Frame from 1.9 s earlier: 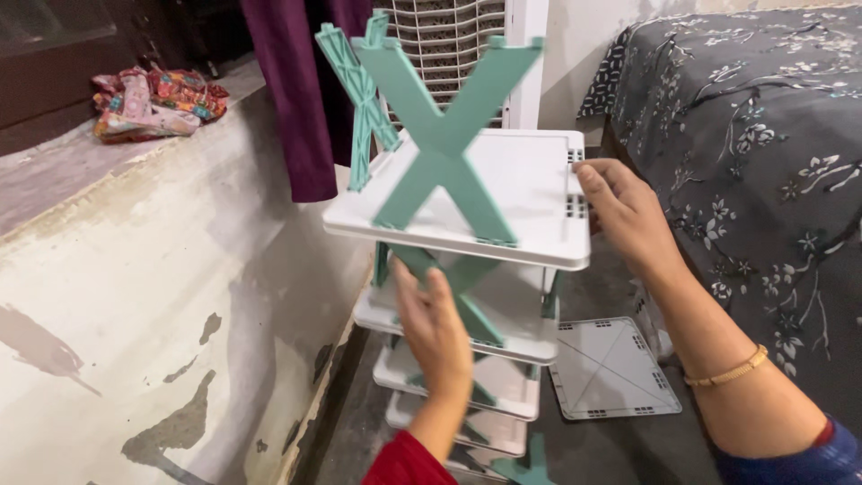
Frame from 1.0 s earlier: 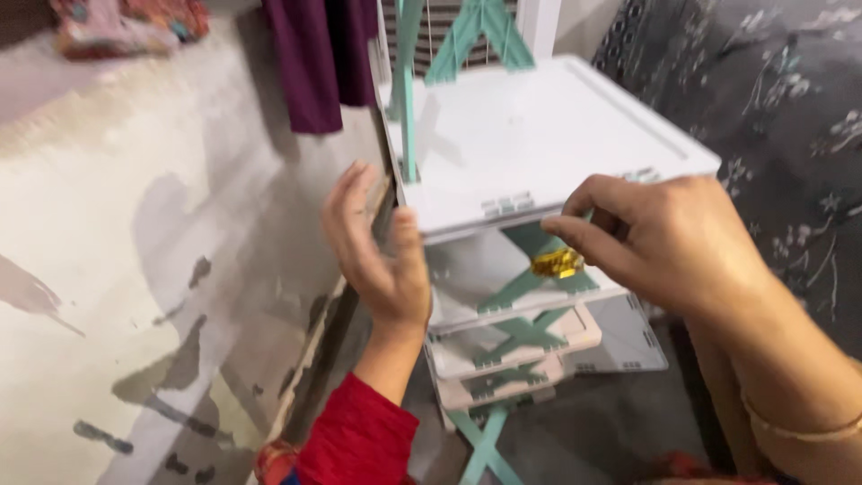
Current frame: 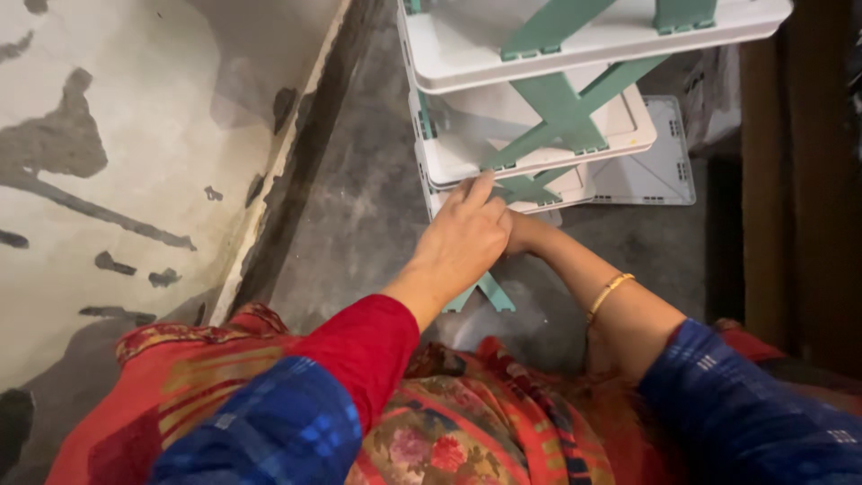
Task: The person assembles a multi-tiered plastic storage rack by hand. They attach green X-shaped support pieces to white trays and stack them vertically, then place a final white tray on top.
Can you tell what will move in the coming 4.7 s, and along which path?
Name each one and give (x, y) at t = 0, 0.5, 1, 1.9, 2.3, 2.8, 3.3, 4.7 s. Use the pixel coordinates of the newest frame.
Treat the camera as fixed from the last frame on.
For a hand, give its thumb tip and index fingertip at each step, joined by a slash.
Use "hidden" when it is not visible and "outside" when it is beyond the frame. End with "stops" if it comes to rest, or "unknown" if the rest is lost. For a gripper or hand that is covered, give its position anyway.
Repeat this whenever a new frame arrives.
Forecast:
green X-shaped support piece: (482, 280) (477, 259) (479, 267) (481, 315) (342, 281) hidden hidden hidden
left hand: (496, 230)/(500, 210) (469, 276)/(469, 266) (473, 299)/(465, 280) (437, 276)/(429, 285) (332, 193)/(298, 166) unknown
right hand: (479, 246)/(472, 238) (487, 269)/(494, 260) (484, 289)/(494, 271) (449, 270)/(456, 281) (362, 208)/(354, 195) (315, 99)/outside unknown

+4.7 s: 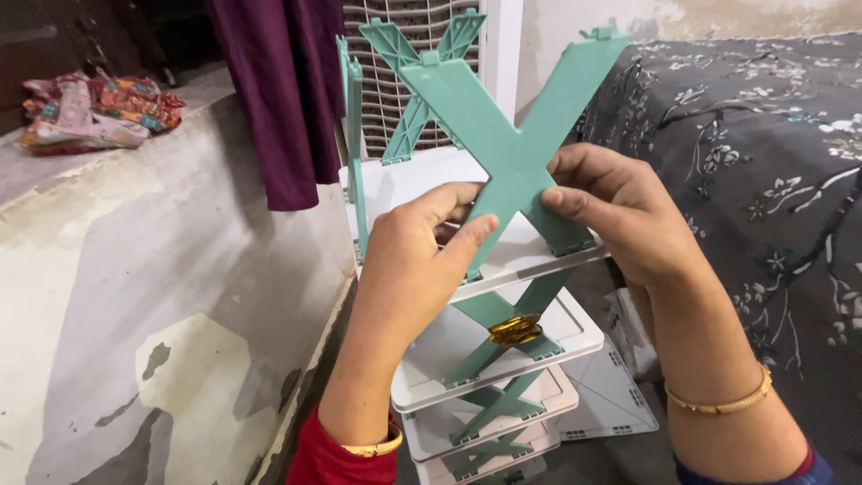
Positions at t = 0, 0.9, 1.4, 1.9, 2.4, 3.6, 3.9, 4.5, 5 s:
green X-shaped support piece: (519, 167) (516, 162) (524, 160) (521, 155) (519, 158) (514, 167) (512, 166) (500, 163) (510, 159)
left hand: (491, 221)/(491, 192) (493, 219)/(490, 194) (495, 219)/(485, 194) (500, 220)/(478, 195) (501, 219)/(476, 193) (500, 214)/(478, 185) (508, 217)/(484, 185) (501, 212)/(479, 187) (506, 215)/(477, 182)
right hand: (551, 195)/(537, 178) (542, 190)/(527, 174) (522, 174)/(520, 182) (524, 170)/(526, 184) (520, 170)/(524, 183) (549, 195)/(547, 188) (544, 194)/(535, 199) (595, 282)/(567, 187) (587, 266)/(572, 216)

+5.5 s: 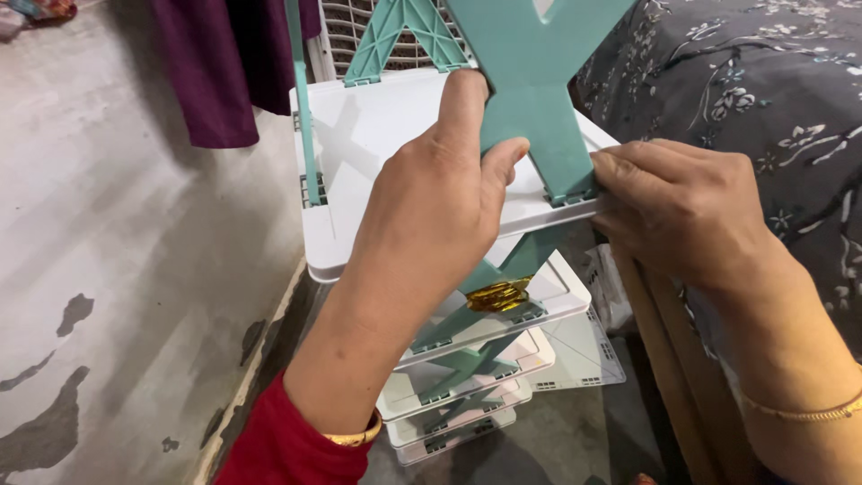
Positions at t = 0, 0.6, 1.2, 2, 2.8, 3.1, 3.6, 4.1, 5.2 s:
green X-shaped support piece: (528, 73) (543, 86) (539, 76) (541, 79) (539, 83) (540, 92) (546, 106) (534, 92) (502, 60)
white and green tiered plastic rack: (478, 263) (480, 262) (475, 263) (473, 278) (485, 262) (485, 264) (482, 273) (463, 256) (441, 273)
left hand: (524, 148)/(483, 103) (534, 151)/(495, 101) (525, 139)/(491, 107) (525, 153)/(485, 118) (529, 143)/(492, 119) (531, 146)/(492, 126) (534, 158)/(498, 145) (479, 172)/(465, 158) (469, 148)/(451, 152)
right hand: (595, 204)/(593, 160) (590, 200)/(590, 157) (544, 278)/(580, 90) (572, 184)/(585, 144) (551, 236)/(626, 183) (544, 249)/(581, 125) (545, 246)/(581, 139) (564, 233)/(574, 112) (515, 135)/(551, 80)

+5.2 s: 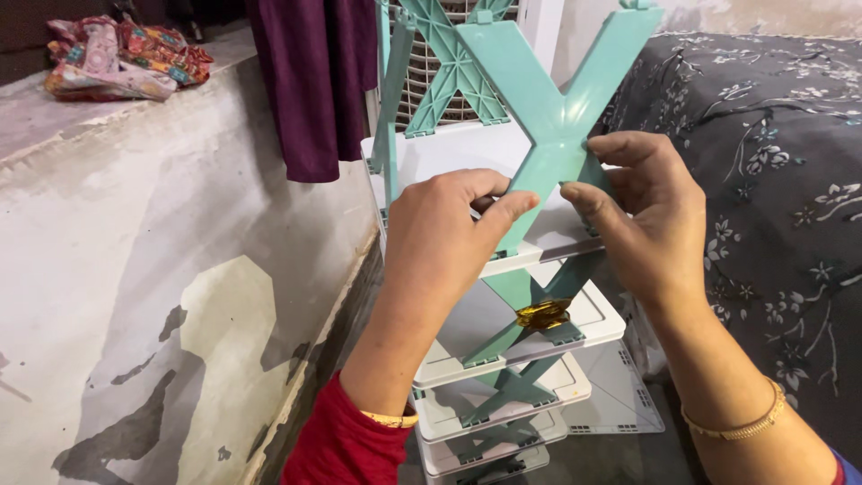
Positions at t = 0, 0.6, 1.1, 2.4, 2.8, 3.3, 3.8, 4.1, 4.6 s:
green X-shaped support piece: (560, 132) (580, 135) (580, 136) (608, 153) (605, 166) (587, 151) (581, 150) (591, 156) (562, 149)
left hand: (532, 198)/(514, 199) (528, 227)/(515, 223) (506, 247)/(490, 243) (471, 254)/(476, 246) (507, 270)/(497, 217) (506, 242)/(495, 240) (503, 247)/(492, 241) (503, 249)/(490, 243) (494, 247)/(487, 240)
right hand: (567, 189)/(598, 148) (570, 269)/(548, 196) (529, 249)/(500, 195) (540, 244)/(491, 218) (652, 202)/(665, 174) (596, 178)/(581, 196) (594, 175)/(578, 199) (601, 183)/(580, 196) (611, 199)/(597, 181)

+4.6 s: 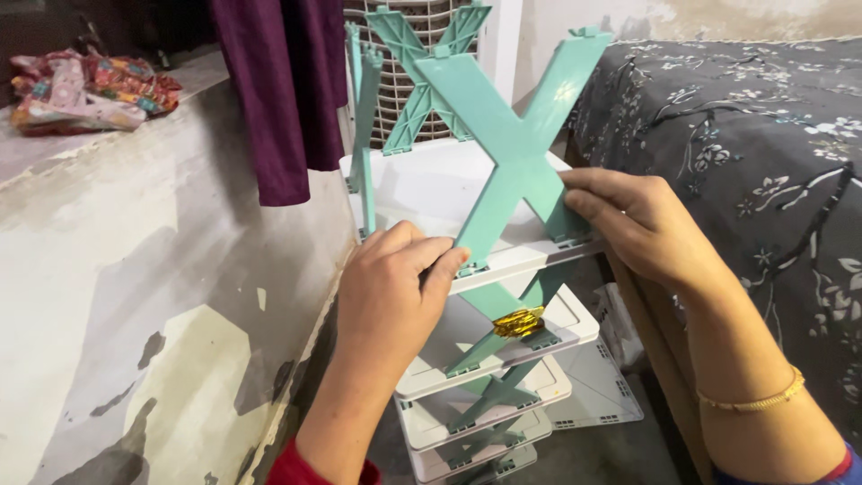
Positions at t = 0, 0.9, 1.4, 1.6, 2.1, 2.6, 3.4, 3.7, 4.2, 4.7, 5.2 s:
green X-shaped support piece: (520, 154) (525, 159) (530, 163) (532, 158) (537, 151) (533, 168) (544, 166) (535, 175) (537, 189) (544, 175) (541, 187)
white and green tiered plastic rack: (482, 296) (493, 292) (498, 298) (501, 298) (512, 285) (519, 285) (523, 277) (521, 290) (524, 290) (527, 285) (522, 291)
left hand: (463, 255)/(456, 248) (460, 257)/(453, 252) (468, 262)/(456, 256) (492, 237)/(467, 215) (543, 185)/(511, 165) (543, 204)/(513, 181) (546, 202)/(518, 178) (545, 210)/(514, 187) (546, 215)/(518, 192) (545, 206)/(515, 194) (544, 214)/(521, 194)
right hand: (571, 198)/(557, 181) (582, 217)/(573, 200) (587, 223)/(575, 206) (589, 220)/(579, 208) (607, 270)/(584, 192) (605, 265)/(584, 209) (595, 275)/(582, 194) (580, 269)/(575, 198) (575, 252)/(578, 212) (575, 288)/(611, 209) (553, 312)/(580, 216)

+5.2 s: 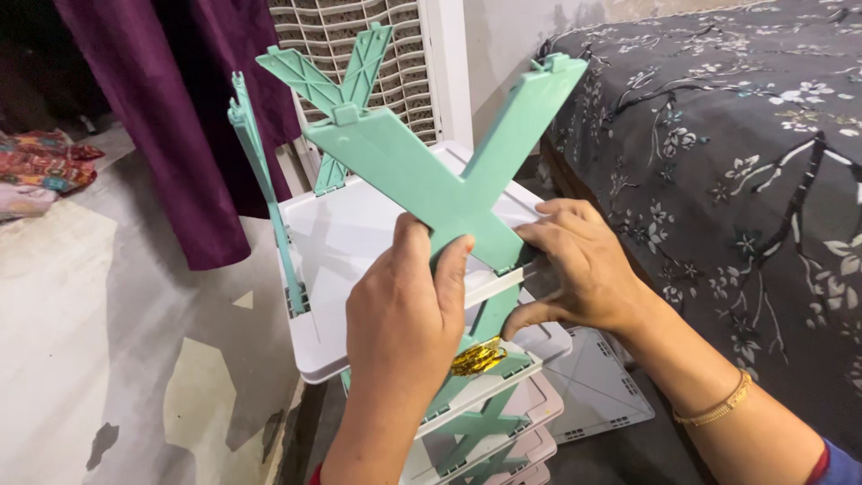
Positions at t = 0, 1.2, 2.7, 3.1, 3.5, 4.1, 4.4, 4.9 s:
green X-shaped support piece: (462, 207) (434, 190) (447, 194) (458, 185) (444, 186) (434, 182) (443, 183) (470, 182)
white and green tiered plastic rack: (455, 330) (452, 344) (412, 359) (408, 356) (394, 367) (363, 371) (364, 371) (365, 359)
left hand: (464, 241)/(437, 220) (443, 233)/(422, 219) (422, 274)/(410, 264) (412, 276)/(405, 268) (402, 280)/(391, 280) (355, 312)/(361, 295) (357, 321)/(365, 301) (358, 320)/(363, 302)
right hand: (510, 337)/(519, 230) (520, 344)/(515, 223) (513, 327)/(506, 228) (465, 317)/(398, 261) (446, 316)/(379, 232) (431, 305)/(368, 255) (433, 293)/(377, 269) (445, 294)/(374, 276)

